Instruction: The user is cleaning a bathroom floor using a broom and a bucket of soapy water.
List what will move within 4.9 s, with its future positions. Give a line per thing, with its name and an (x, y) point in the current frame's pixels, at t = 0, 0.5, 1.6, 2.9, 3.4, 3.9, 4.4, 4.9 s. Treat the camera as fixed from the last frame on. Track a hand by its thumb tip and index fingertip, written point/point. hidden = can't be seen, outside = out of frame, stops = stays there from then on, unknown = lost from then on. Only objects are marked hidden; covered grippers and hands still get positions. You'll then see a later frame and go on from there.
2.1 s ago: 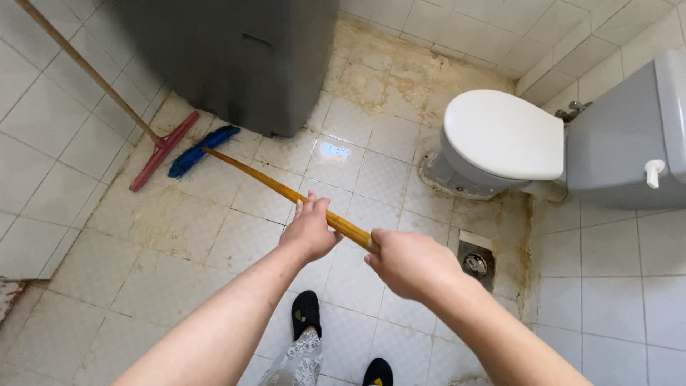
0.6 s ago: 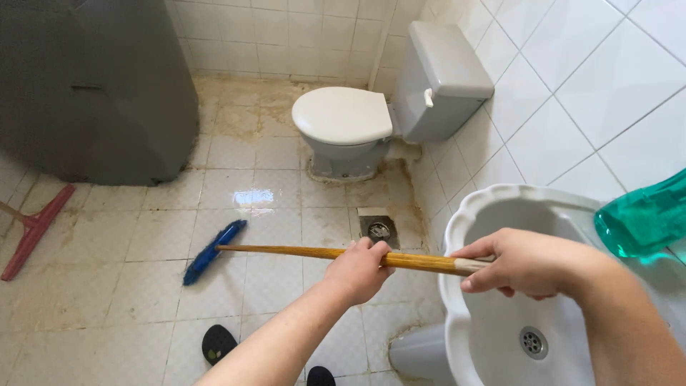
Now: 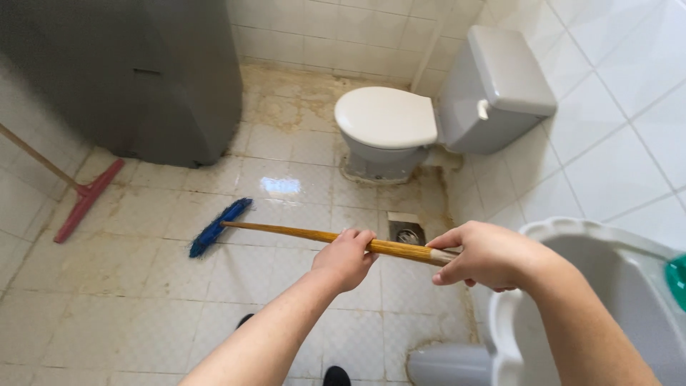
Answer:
blue broom with wooden handle: (300, 233) (213, 205) (203, 235) (92, 322) (25, 309) (80, 294) (179, 318) (208, 330)
left hand: (374, 254)/(371, 241) (278, 232)/(279, 219) (281, 256)/(278, 241) (210, 311)/(205, 297) (142, 311)/(136, 290) (187, 288)/(182, 268) (263, 275)/(251, 274) (285, 300)/(272, 296)
right hand: (433, 283)/(427, 254) (310, 248)/(314, 229) (335, 262)/(322, 242) (242, 329)/(244, 296) (163, 309)/(159, 286) (237, 262)/(217, 254) (351, 214)/(319, 208) (313, 288)/(285, 278)

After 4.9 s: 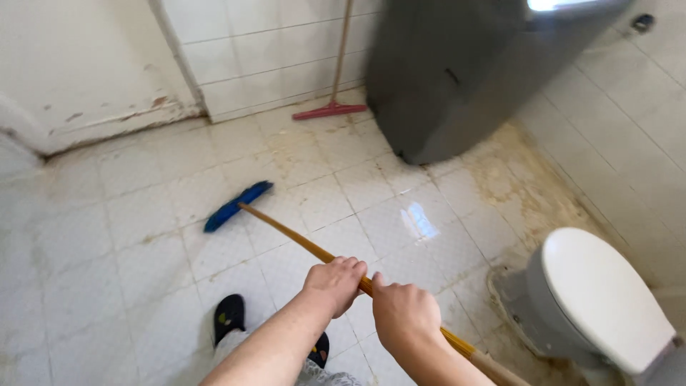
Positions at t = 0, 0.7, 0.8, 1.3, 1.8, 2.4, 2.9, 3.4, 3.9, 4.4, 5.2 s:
blue broom with wooden handle: (309, 246) (183, 271) (152, 284) outside outside outside outside outside outside outside hidden
left hand: (361, 290)/(356, 277) (252, 285)/(250, 275) (225, 293)/(224, 282) (66, 341)/(70, 331) outside (7, 373)/(12, 355) outside outside outside outside outside
right hand: (390, 311)/(381, 279) (259, 301)/(269, 279) (224, 307)/(238, 281) (46, 357)/(68, 330) outside (13, 347)/(22, 333) outside outside outside outside unknown

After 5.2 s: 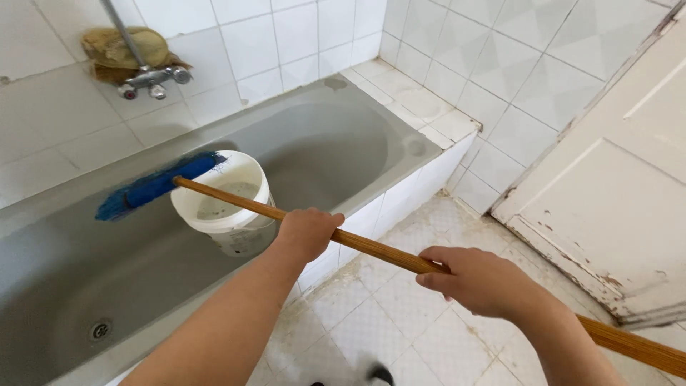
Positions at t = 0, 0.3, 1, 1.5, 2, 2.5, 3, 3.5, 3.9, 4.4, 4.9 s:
blue broom with wooden handle: (295, 220) (304, 197) (300, 180) (269, 175) (268, 173) (286, 176) (279, 189) (290, 200) (297, 217) (311, 250) (365, 296)
left hand: (325, 230)/(331, 228) (333, 211)/(337, 209) (330, 203)/(328, 200) (293, 203)/(294, 188) (286, 199)/(288, 183) (315, 196)/(312, 196) (298, 219)/(297, 211) (303, 228)/(304, 226) (307, 249)/(307, 245) (321, 282)/(319, 275) (368, 325)/(367, 319)
right hand: (421, 278)/(424, 273) (414, 237)/(426, 245) (376, 184)/(388, 191) (311, 176)/(324, 185) (300, 177)/(313, 181) (329, 173)/(338, 175) (307, 194)/(327, 205) (347, 240)/(370, 255) (351, 280)/(373, 302) (374, 341)/(396, 368) outside

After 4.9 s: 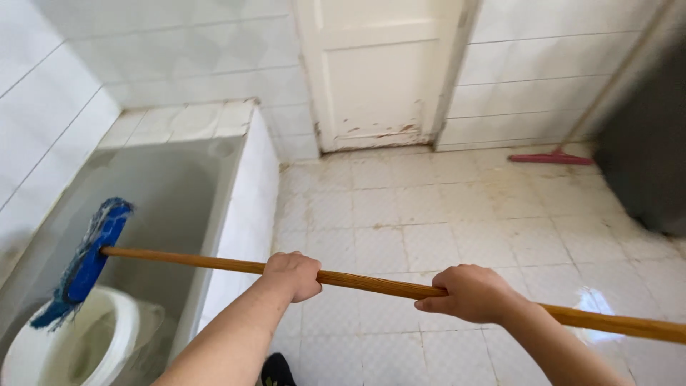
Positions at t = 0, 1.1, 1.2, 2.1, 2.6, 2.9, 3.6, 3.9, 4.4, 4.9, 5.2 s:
blue broom with wooden handle: (287, 272) (546, 217) (562, 211) outside outside outside outside outside outside outside outside
left hand: (312, 286)/(310, 284) (541, 243)/(538, 244) (555, 236)/(551, 241) outside outside outside outside outside outside outside outside
right hand: (417, 307)/(447, 311) (651, 330)/(670, 363) (655, 321)/(673, 359) outside outside outside outside outside outside outside outside

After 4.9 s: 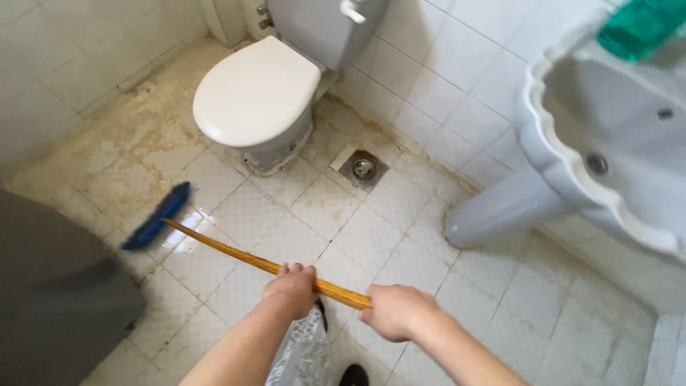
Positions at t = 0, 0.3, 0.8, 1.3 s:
blue broom with wooden handle: (257, 262) (321, 304) (350, 310) (277, 250)
left hand: (320, 297)/(314, 278) (400, 334)/(387, 319) (432, 345)/(418, 324) (340, 300)/(331, 278)
right hand: (366, 319)/(377, 308) (466, 368)/(474, 360) outside (372, 325)/(386, 325)

